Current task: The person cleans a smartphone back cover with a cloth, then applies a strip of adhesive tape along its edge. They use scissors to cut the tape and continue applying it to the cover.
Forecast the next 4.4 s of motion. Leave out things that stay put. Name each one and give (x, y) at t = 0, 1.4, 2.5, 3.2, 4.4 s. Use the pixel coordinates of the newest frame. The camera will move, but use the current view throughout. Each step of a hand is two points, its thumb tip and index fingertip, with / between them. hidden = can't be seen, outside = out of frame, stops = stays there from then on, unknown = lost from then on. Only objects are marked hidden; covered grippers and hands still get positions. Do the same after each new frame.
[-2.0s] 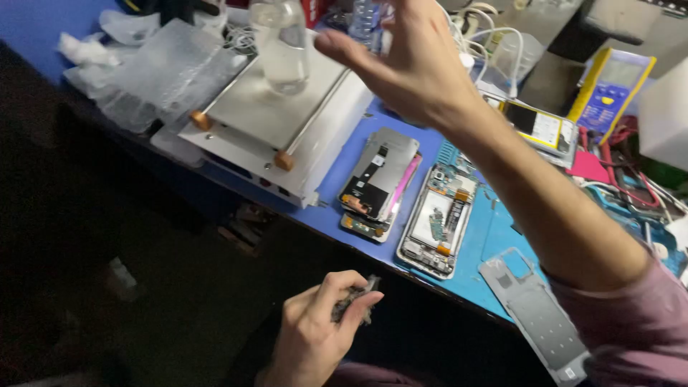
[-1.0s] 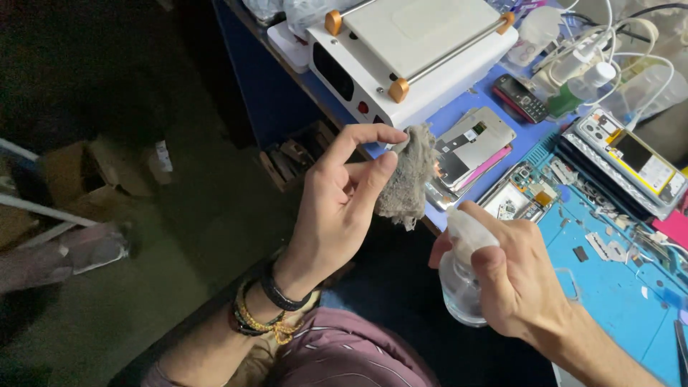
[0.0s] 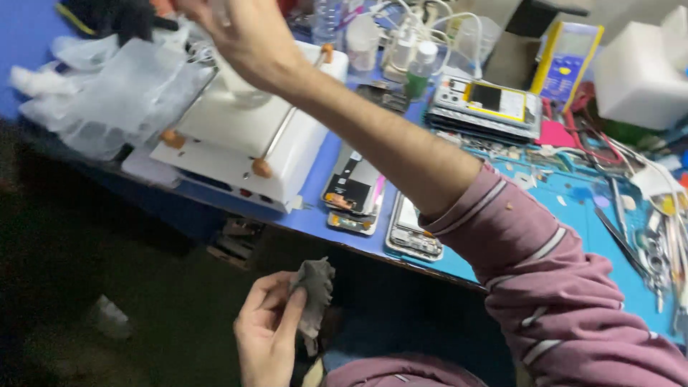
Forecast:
grey cleaning cloth: (314, 298) (537, 339) (482, 250) (492, 259) (515, 237)
smartphone back cover: (516, 280) (516, 280) (499, 272) stops
left hand: (304, 299)/(298, 279) (535, 340)/(529, 333) (504, 287)/(511, 283) (502, 285)/(508, 281) (508, 288)/(517, 282)

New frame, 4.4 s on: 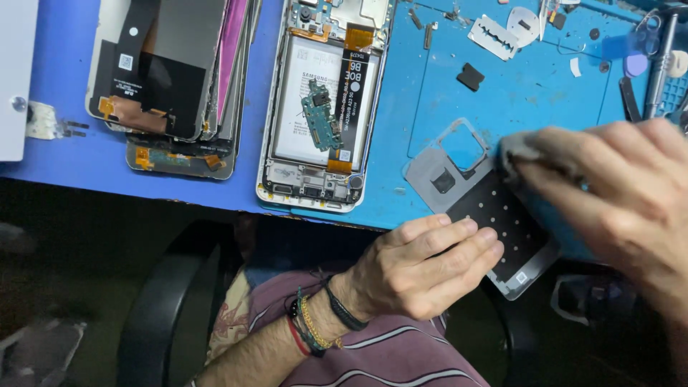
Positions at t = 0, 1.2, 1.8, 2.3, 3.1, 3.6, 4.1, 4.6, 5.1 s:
grey cleaning cloth: (520, 156) (525, 203) (514, 171) (491, 182) (492, 185) (476, 181) (457, 173) (485, 176) (509, 180)
smartphone back cover: (484, 210) (479, 255) (479, 258) (475, 263) stops
left hand: (484, 254)/(501, 250) (493, 285)/(492, 287) (495, 273)/(501, 273) (494, 269)/(488, 275) (491, 257)/(481, 278) (489, 259)/(479, 276) (491, 260)/(480, 277) (493, 262)/(482, 280) (498, 259)/(492, 271)
right hand: (537, 180)/(520, 173) (548, 226)/(528, 206) (530, 186)/(521, 172) (510, 195)/(506, 184) (515, 205)/(504, 191) (501, 193)/(501, 190) (485, 192)/(473, 179) (509, 204)/(487, 183) (520, 193)/(506, 187)

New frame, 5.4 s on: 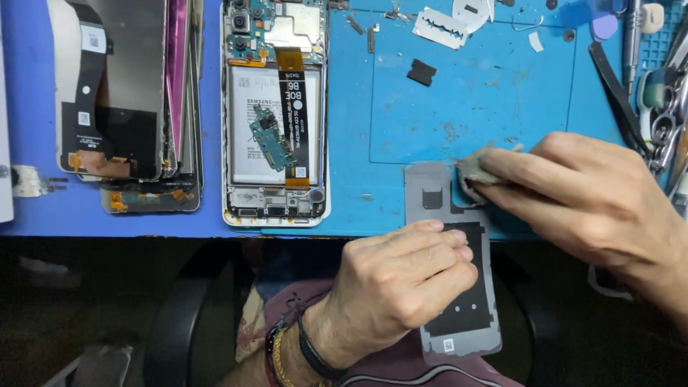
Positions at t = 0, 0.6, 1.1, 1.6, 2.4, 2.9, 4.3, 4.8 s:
grey cleaning cloth: (477, 172) (459, 173) (477, 173) (483, 176) (487, 165) (564, 201) (553, 195) (561, 173)
smartphone back cover: (451, 260) (449, 261) (448, 262) (449, 265) (445, 259) (457, 262) (476, 194) (467, 223)
left hand: (466, 255)/(459, 267) (464, 256)/(459, 268) (462, 255)/(455, 270) (461, 257)/(456, 271) (465, 265)/(460, 271) (479, 284)/(480, 286) (489, 209)/(476, 146) (474, 223)/(464, 187)
right hand: (490, 186)/(476, 174) (483, 182)/(477, 178) (489, 185)/(482, 180) (492, 183)/(488, 179) (506, 188)/(486, 172) (559, 223)/(555, 201) (533, 232)/(550, 194) (539, 218)/(562, 183)

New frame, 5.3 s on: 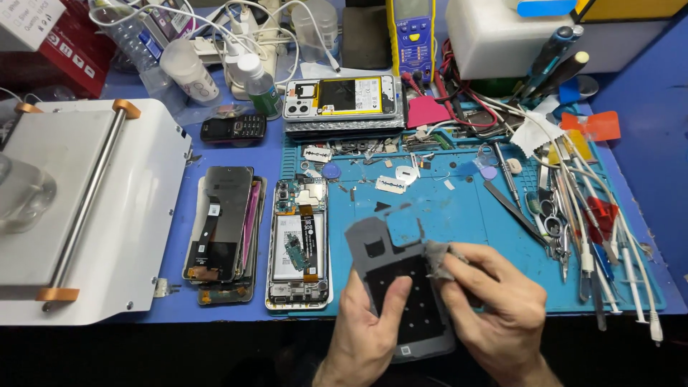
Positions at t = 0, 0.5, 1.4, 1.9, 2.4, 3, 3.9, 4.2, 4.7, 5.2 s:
grey cleaning cloth: (439, 259) (456, 258) (454, 299) (439, 260) (407, 294) (400, 339) (438, 280) (472, 264) (446, 319) (507, 323)
smartphone back cover: (400, 285) (412, 292) (349, 228) (351, 251) (313, 269) (314, 249) (328, 269) (331, 263) (370, 252) (442, 246)
left hand: (403, 285)/(398, 263) (411, 289)/(404, 264) (353, 235)/(342, 214) (362, 249)/(377, 206) (333, 251)/(337, 221) (313, 230)/(336, 216) (367, 241)/(343, 225) (358, 245)/(339, 222) (397, 253)/(406, 217) (404, 310)/(411, 290)
right hand: (442, 281)/(438, 257) (455, 283)/(452, 253) (454, 321)/(451, 292) (439, 268)/(431, 247) (416, 315)/(405, 294) (423, 348)/(413, 330) (430, 302)/(429, 303) (473, 268)/(471, 265) (443, 293)/(433, 287) (512, 285)/(497, 279)

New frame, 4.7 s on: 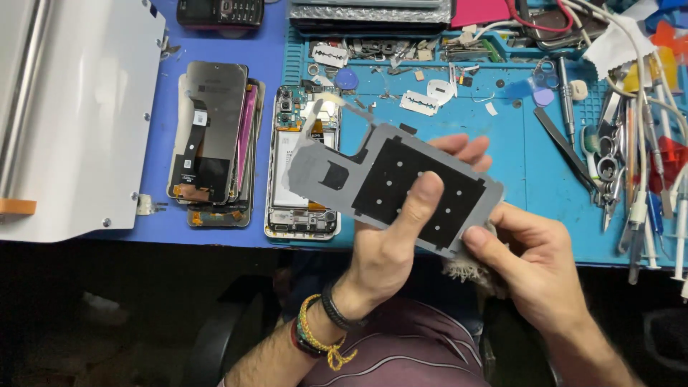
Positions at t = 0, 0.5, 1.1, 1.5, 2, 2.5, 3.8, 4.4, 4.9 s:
grey cleaning cloth: (473, 263) (542, 275) (545, 252) (575, 242) (523, 248) (519, 252) (472, 272) (475, 280) (470, 281)
smartphone back cover: (396, 181) (480, 179) (425, 200) (487, 163) (425, 189) (426, 197) (416, 208) (431, 213) (431, 213)
left hand: (440, 189)/(456, 139) (433, 256)/(443, 232) (434, 248)/(433, 270) (410, 246)/(413, 252) (460, 254)/(441, 142) (459, 266)/(441, 145) (440, 224)/(429, 155) (460, 235)/(466, 167) (428, 201)/(449, 165)
right hand: (474, 235)/(463, 227) (561, 235)/(542, 225) (578, 214)/(540, 228) (577, 219)/(582, 213) (527, 262)/(527, 268) (524, 271)/(518, 276) (474, 289)/(470, 284) (476, 304)/(474, 305) (474, 296)/(469, 301)

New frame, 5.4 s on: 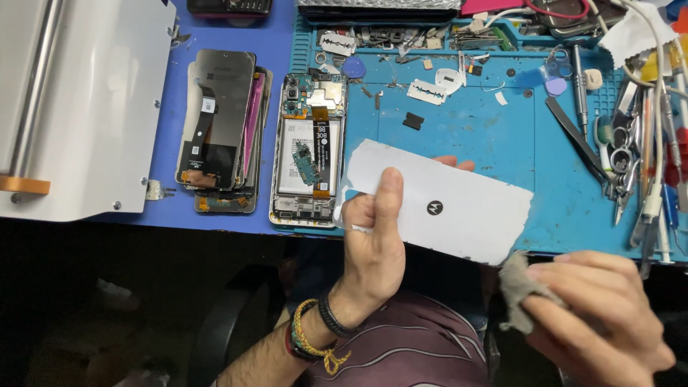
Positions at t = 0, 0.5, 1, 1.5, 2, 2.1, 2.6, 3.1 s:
grey cleaning cloth: (520, 290) (531, 249) (620, 244) (614, 239) (554, 296) (544, 307) (573, 203) (468, 208)
smartphone back cover: (434, 203) (457, 247) (549, 238) (541, 231) (555, 328) (533, 261) (446, 164) (314, 132)
left hand: (394, 180)/(421, 218) (448, 209)/(466, 247) (440, 212)/(443, 197) (445, 208)/(411, 228) (468, 279)/(478, 263) (447, 244)/(446, 215) (351, 185)/(336, 134) (245, 203)/(220, 153)
right hand: (510, 313)/(521, 294) (494, 260)/(506, 256) (593, 247)/(589, 261) (589, 240)/(586, 253) (526, 291)/(521, 319) (567, 280)/(536, 279) (590, 187)/(581, 160) (501, 221)/(486, 210)

